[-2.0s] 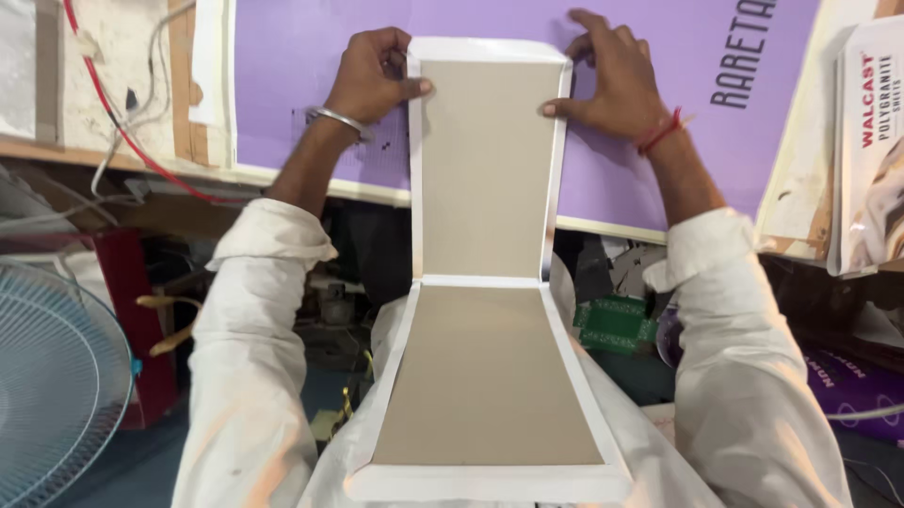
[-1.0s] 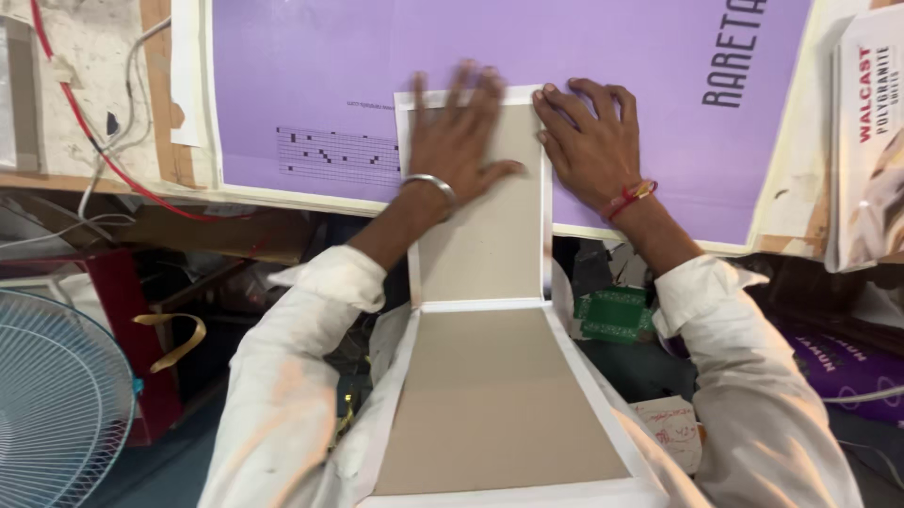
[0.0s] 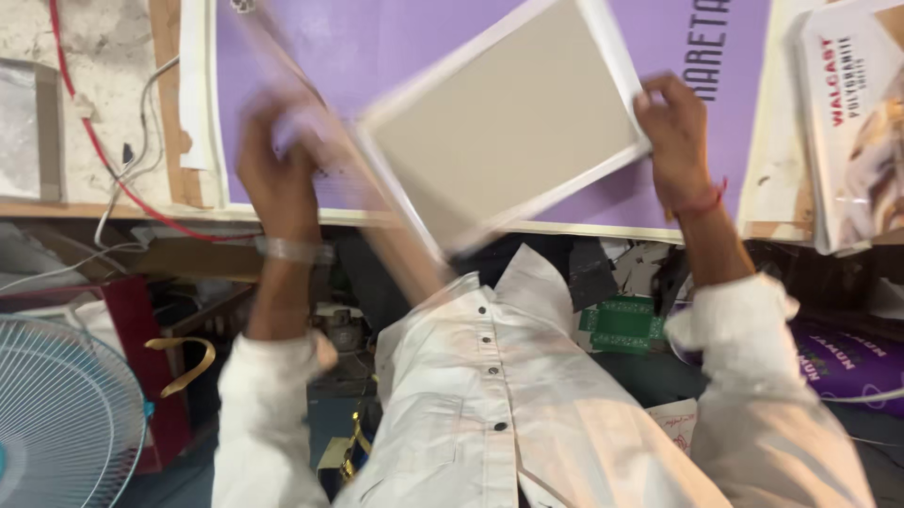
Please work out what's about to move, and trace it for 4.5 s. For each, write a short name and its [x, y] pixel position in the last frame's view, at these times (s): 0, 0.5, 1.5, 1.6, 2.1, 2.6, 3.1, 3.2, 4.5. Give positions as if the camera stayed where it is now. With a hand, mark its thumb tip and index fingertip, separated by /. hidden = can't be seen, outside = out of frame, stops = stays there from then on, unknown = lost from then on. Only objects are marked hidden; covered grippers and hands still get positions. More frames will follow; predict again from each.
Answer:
white Walcast cover with grey boards: [410, 190] [388, 76] [477, 298] [480, 303] [471, 308] [470, 309] [478, 304] [475, 298] [454, 327]
left hand: [315, 163]/[311, 145] [479, 228]/[467, 187] [323, 298]/[389, 294] [411, 174]/[407, 150] [436, 123]/[421, 84] [433, 128]/[422, 85] [445, 110]/[422, 46] [440, 116]/[431, 70] [396, 330]/[408, 283]
right hand: [630, 109]/[626, 109] [558, 232]/[553, 221] [562, 144]/[576, 122] [559, 130]/[575, 109] [554, 138]/[578, 107] [555, 140]/[578, 109] [545, 129]/[568, 56] [542, 131]/[555, 56] [546, 184]/[543, 147]

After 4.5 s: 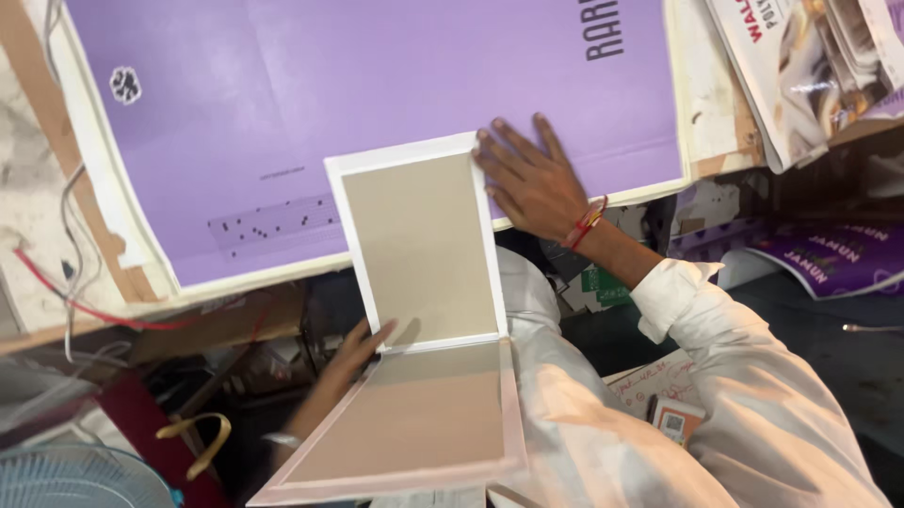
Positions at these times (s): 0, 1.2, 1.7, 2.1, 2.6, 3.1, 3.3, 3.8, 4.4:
white Walcast cover with grey boards: [442, 343] hidden outside outside hidden hidden hidden hidden hidden
white Walcast cover with grey boards: [798, 71] [798, 71] [654, 95] [538, 114] [391, 139] [387, 160] [379, 159] [368, 159] [352, 140]
left hand: [385, 360]/[384, 312] outside outside outside [349, 122]/[362, 120] [364, 199]/[377, 188] [369, 197]/[385, 183] [347, 203]/[334, 173] [397, 264]/[384, 257]

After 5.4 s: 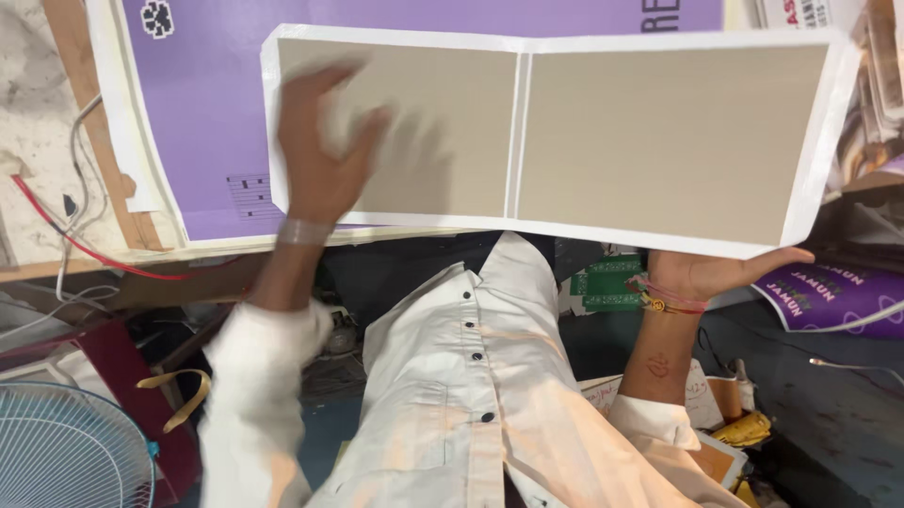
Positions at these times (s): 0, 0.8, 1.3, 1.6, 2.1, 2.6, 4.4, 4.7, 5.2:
white Walcast cover with grey boards: [517, 134] [456, 124] [448, 132] [448, 155] [451, 163] [459, 164] [471, 114] [449, 147] [461, 137]
left hand: [374, 118]/[347, 71] [372, 110]/[371, 46] [369, 99]/[349, 62] [375, 178]/[342, 99] [330, 163]/[291, 142] [537, 186]/[538, 105] [296, 161]/[268, 129] [297, 118]/[282, 86] [303, 121]/[295, 93]
right hand: [807, 266]/[778, 168] [634, 120]/[732, 39] [559, 95]/[560, 33] [548, 159]/[555, 68] [568, 167]/[569, 59] [572, 166]/[576, 48] [578, 159]/[540, 151] [521, 162]/[523, 101] [583, 91]/[587, 35]

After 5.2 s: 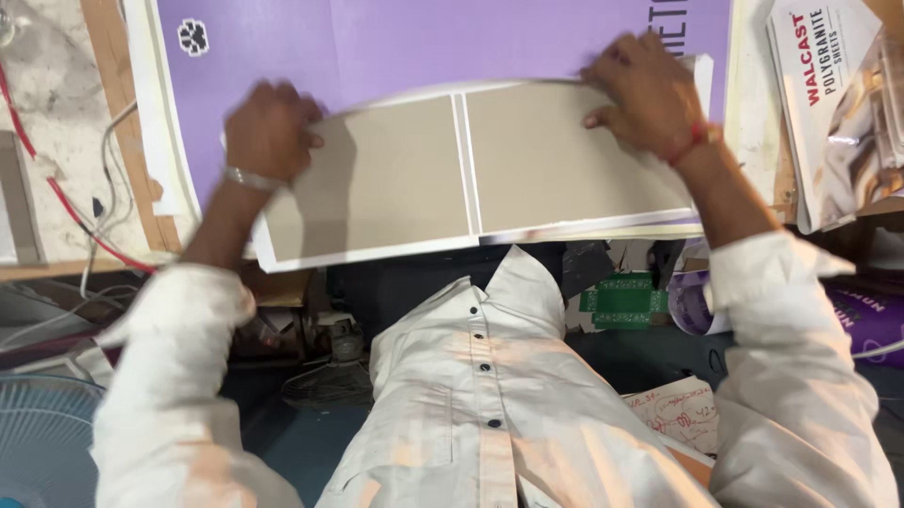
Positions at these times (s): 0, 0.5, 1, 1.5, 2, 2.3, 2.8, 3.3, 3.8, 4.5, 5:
white Walcast cover with grey boards: [466, 164] [464, 183] [459, 200] [465, 197] [469, 214] [466, 219] [460, 213] [465, 220] [469, 221] [500, 189] [477, 318]
left hand: [318, 141]/[312, 115] [317, 209]/[276, 130] [398, 227]/[388, 107] [456, 189]/[432, 124] [475, 189]/[455, 136] [435, 227]/[375, 158] [516, 225]/[459, 143] [386, 248]/[322, 198] [383, 232]/[334, 198] [303, 186]/[306, 172] [431, 152]/[404, 110]
right hand: [583, 127]/[588, 76] [606, 195]/[596, 107] [541, 206]/[507, 91] [529, 207]/[495, 117] [535, 207]/[496, 135] [533, 208]/[491, 136] [531, 211]/[492, 135] [534, 213]/[531, 116] [531, 207]/[526, 134] [451, 360]/[411, 342] [611, 411]/[548, 372]

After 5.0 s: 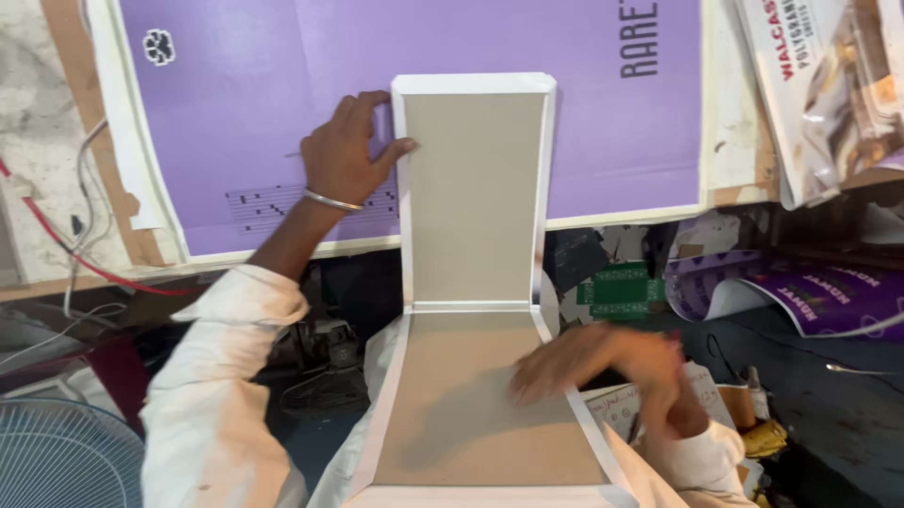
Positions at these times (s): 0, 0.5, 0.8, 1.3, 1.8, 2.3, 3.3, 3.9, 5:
white Walcast cover with grey boards: [472, 306] [476, 308] [476, 304] [474, 309] [477, 314] [472, 311] [373, 159] [386, 101] [465, 314]
left hand: [417, 140]/[387, 97] [421, 143]/[394, 100] [415, 142]/[391, 97] [426, 129]/[400, 75] [413, 156]/[405, 117] [507, 177]/[472, 85] [316, 200]/[311, 170] [464, 246]/[472, 214] [400, 135]/[374, 116]
right hand: [608, 391]/[541, 355] [534, 142]/[559, 97] [533, 139]/[553, 93] [533, 137]/[554, 76] [524, 143]/[522, 107] [524, 147]/[525, 104] [625, 116]/[624, 129] [537, 277]/[536, 267] [512, 134]/[530, 106]

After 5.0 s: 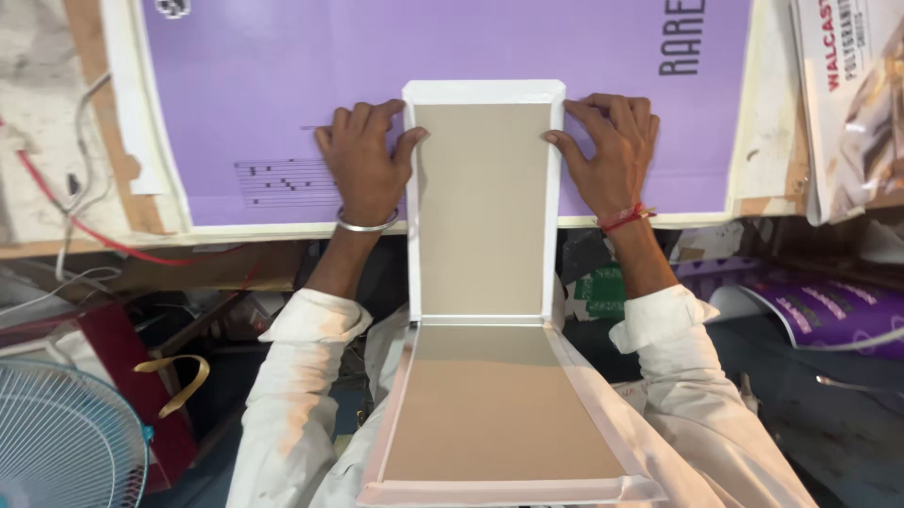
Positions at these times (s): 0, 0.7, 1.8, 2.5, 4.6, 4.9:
white Walcast cover with grey boards: [482, 320] [486, 335] [490, 343] [493, 261] hidden hidden
white Walcast cover with grey boards: [855, 99] [855, 99] [855, 99] [855, 99] outside [552, 88]
left hand: [426, 129]/[400, 107] [422, 128]/[406, 116] [439, 187]/[425, 132] [379, 216]/[367, 189] [605, 54]/[606, 48] [448, 68]/[493, 46]
right hand: [545, 136]/[567, 108] [546, 137]/[565, 118] [543, 166]/[542, 134] [573, 208]/[570, 178] outside [708, 135]/[760, 95]

